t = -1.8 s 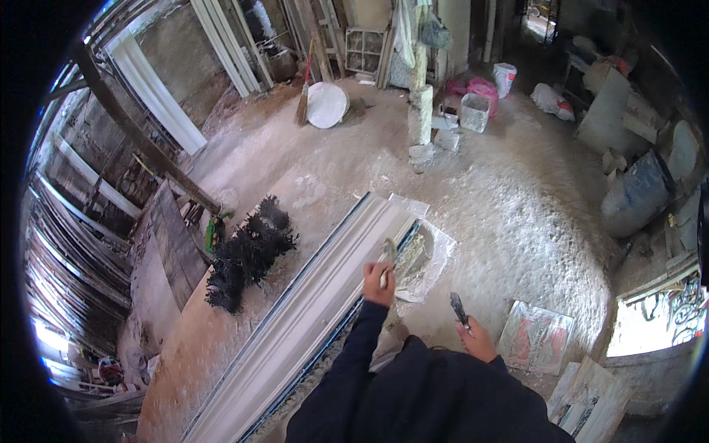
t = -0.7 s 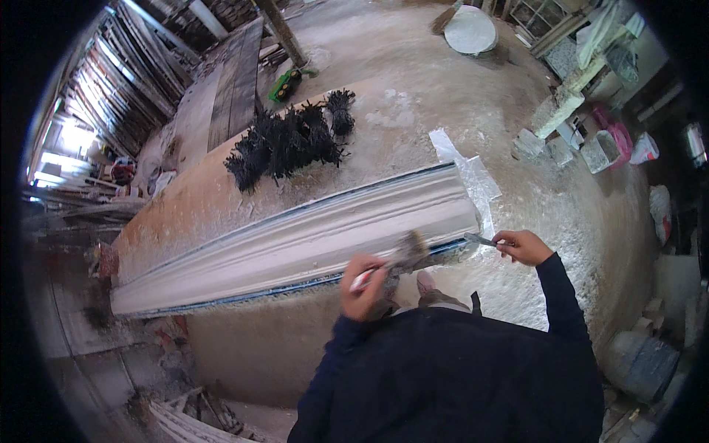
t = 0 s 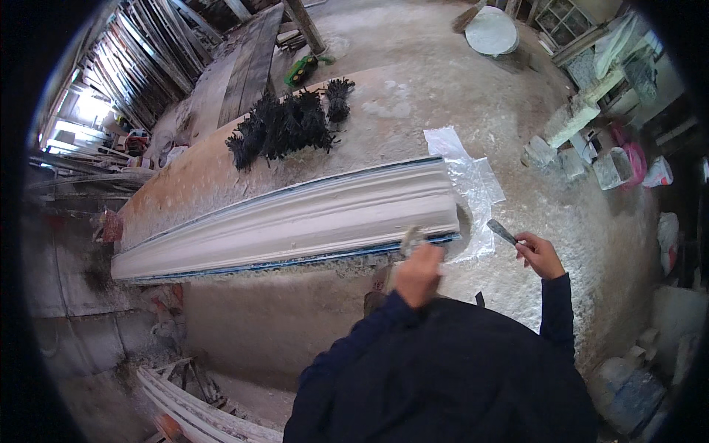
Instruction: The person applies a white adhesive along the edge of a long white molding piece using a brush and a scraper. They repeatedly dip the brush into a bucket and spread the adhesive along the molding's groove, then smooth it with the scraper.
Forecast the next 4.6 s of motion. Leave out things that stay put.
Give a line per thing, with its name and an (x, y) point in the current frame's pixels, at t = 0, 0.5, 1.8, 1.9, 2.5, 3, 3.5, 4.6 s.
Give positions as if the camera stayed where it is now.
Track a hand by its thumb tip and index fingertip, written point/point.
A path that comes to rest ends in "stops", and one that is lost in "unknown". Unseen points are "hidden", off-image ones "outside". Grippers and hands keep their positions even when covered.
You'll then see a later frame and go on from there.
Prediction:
paintbrush with red and white handle: (411, 246) (437, 238) (296, 292) (299, 294) (430, 239) (271, 285) (292, 275) (274, 295)
metal scraper: (508, 237) (520, 257) (354, 249) (330, 247) (501, 227) (436, 223) (405, 244) (390, 256)
left hand: (434, 268)/(439, 257) (446, 258)/(451, 253) (278, 306)/(276, 297) (278, 308)/(279, 300) (431, 248)/(431, 244) (275, 292)/(273, 288) (297, 284)/(295, 279) (274, 304)/(272, 303)
right hand: (518, 247)/(515, 242) (527, 266)/(525, 262) (362, 253)/(361, 245) (340, 247)/(340, 241) (504, 225)/(501, 222) (444, 231)/(441, 228) (415, 246)/(415, 240) (404, 261)/(393, 253)

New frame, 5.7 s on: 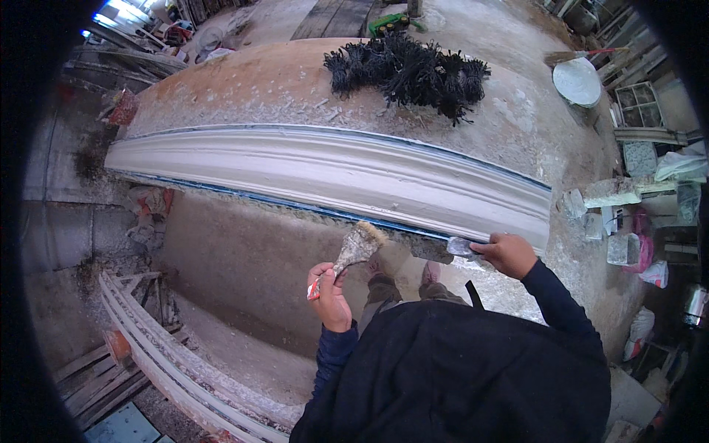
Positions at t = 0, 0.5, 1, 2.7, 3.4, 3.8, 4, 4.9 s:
paintbrush with red and white handle: (346, 258) (319, 267) (464, 243) (355, 262) (344, 265) (342, 266) (344, 264) (313, 234)
metal scraper: (470, 249) (378, 222) (515, 213) (482, 255) (451, 240) (387, 221) (381, 211) (495, 228)
left hand: (327, 271)/(326, 265) (302, 284)/(299, 275) (456, 245)/(458, 240) (341, 264)/(341, 259) (336, 271)/(336, 267) (332, 274)/(332, 270) (335, 272)/(336, 267) (324, 243)/(324, 237)
right hand: (484, 256)/(474, 248) (389, 229)/(381, 221) (519, 223)/(513, 209) (493, 267)/(488, 255) (465, 249)/(456, 239) (401, 228)/(395, 220) (396, 220)/(390, 211) (501, 242)/(497, 228)

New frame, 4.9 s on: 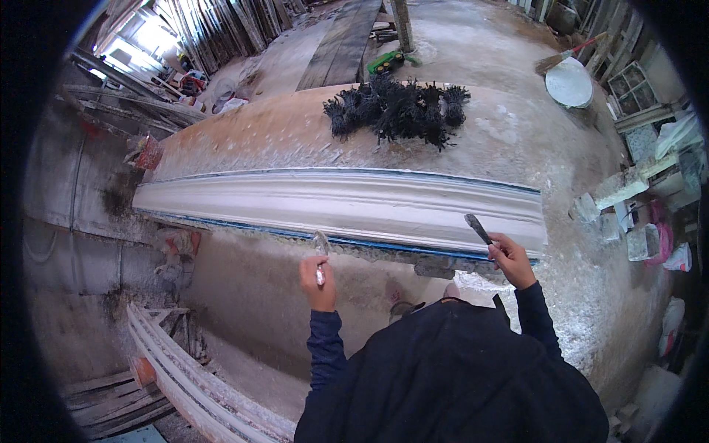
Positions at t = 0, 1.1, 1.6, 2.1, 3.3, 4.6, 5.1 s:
paintbrush with red and white handle: (320, 257) (495, 270) (511, 253) (516, 267) (267, 271) (275, 271) (275, 274)
metal scraper: (485, 237) (581, 274) (587, 281) (552, 255) (341, 235) (339, 241) (282, 221)
left hand: (330, 264)/(329, 259) (501, 278)/(506, 271) (514, 266)/(519, 260) (514, 267)/(517, 262) (259, 271)/(260, 269) (266, 275)/(267, 272) (267, 278)/(268, 274)
right hand: (491, 248)/(487, 237) (581, 287)/(581, 275) (586, 292)/(586, 280) (554, 270)/(553, 257) (346, 238)/(348, 234) (350, 244)/(342, 241) (289, 223)/(287, 219)

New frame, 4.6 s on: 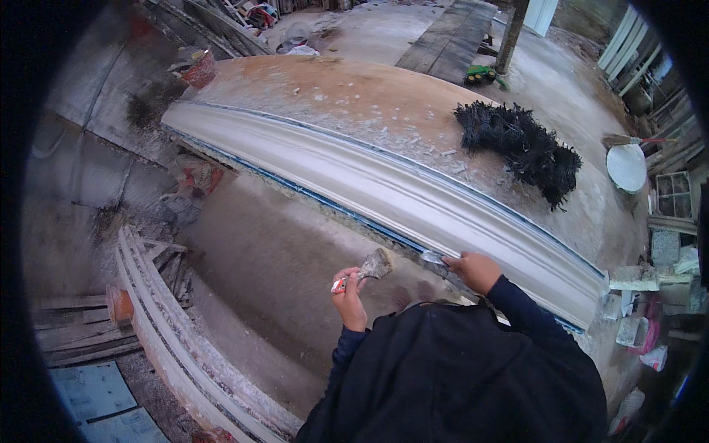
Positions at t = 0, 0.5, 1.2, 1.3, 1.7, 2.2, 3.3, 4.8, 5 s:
paintbrush with red and white handle: (363, 272) (365, 278) (352, 228) (310, 224) (445, 270) (352, 223) (382, 239) (333, 209) (274, 193)
metal scraper: (442, 261) (382, 215) (510, 251) (504, 249) (496, 250) (500, 251) (468, 275) (435, 226) (427, 221)
left hand: (351, 274)/(351, 271) (354, 279)/(355, 275) (349, 231)/(346, 229) (318, 224)/(315, 222) (435, 260)/(436, 259) (352, 225)/(351, 223) (371, 242)/(371, 239) (326, 208)/(326, 207) (273, 196)/(271, 194)
right hand: (454, 268)/(443, 261) (393, 222)/(388, 215) (512, 260)/(509, 249) (506, 260)/(503, 248) (500, 261)/(497, 249) (504, 263)/(502, 250) (474, 286)/(470, 275) (434, 230)/(435, 222) (427, 229)/(428, 219)

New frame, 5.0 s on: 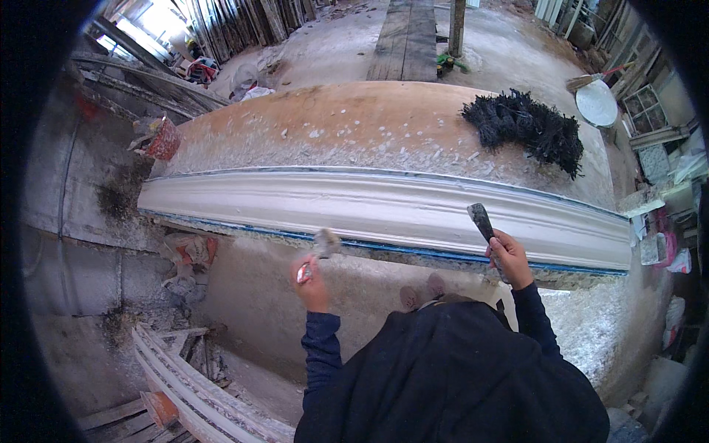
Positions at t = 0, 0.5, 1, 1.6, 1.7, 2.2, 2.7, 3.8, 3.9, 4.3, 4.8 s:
paintbrush with red and white handle: (317, 255) (434, 253) (297, 251) (332, 299) (324, 300) (294, 271) (265, 240) (222, 280) (237, 282) (273, 269) (289, 243)
metal scraper: (487, 233) (486, 232) (456, 242) (400, 252) (376, 247) (279, 223) (367, 231) (330, 236) (310, 231) (263, 222) (348, 222)
left hand: (317, 259)/(314, 258) (429, 256)/(426, 252) (300, 254)/(295, 254) (325, 306)/(325, 304) (318, 308)/(318, 306) (290, 276)/(289, 274) (260, 245)/(259, 243) (219, 285)/(218, 286) (234, 287)/(233, 288) (270, 274)/(269, 273) (285, 244)/(284, 242)
right hand: (492, 240)/(486, 230) (491, 239)/(484, 229) (465, 252)/(458, 243) (411, 254)/(405, 250) (385, 250)/(383, 248) (283, 226)/(284, 225) (366, 232)/(367, 227) (334, 238)/(338, 234) (315, 234)/(318, 230) (268, 226)/(270, 221) (352, 228)/(356, 224)

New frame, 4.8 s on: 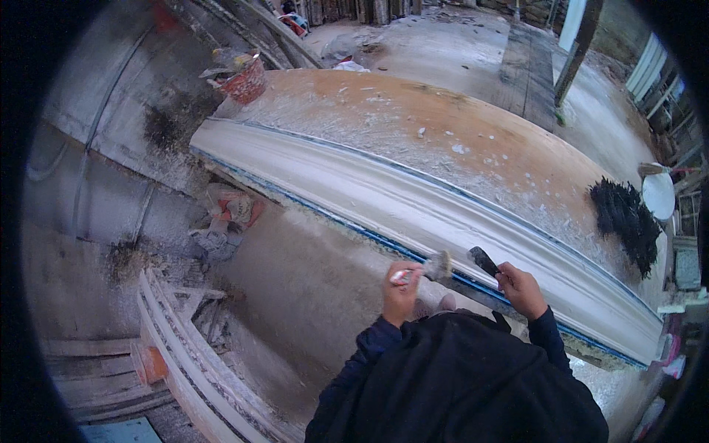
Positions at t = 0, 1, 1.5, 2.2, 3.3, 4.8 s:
paintbrush with red and white handle: (422, 270) (391, 283) (354, 298) (338, 297) (344, 316) (375, 278)
metal scraper: (492, 269) (419, 262) (408, 274) (409, 297) (370, 277) (492, 302)
left hand: (417, 270)/(415, 267) (383, 291)/(380, 285) (340, 312)/(336, 310) (322, 317)/(319, 314) (347, 328)/(342, 327) (347, 289)/(346, 284)
right hand: (497, 277)/(499, 273) (431, 280)/(421, 258) (412, 276)/(407, 274) (410, 295)/(414, 297) (384, 286)/(369, 277) (509, 317)/(495, 305)

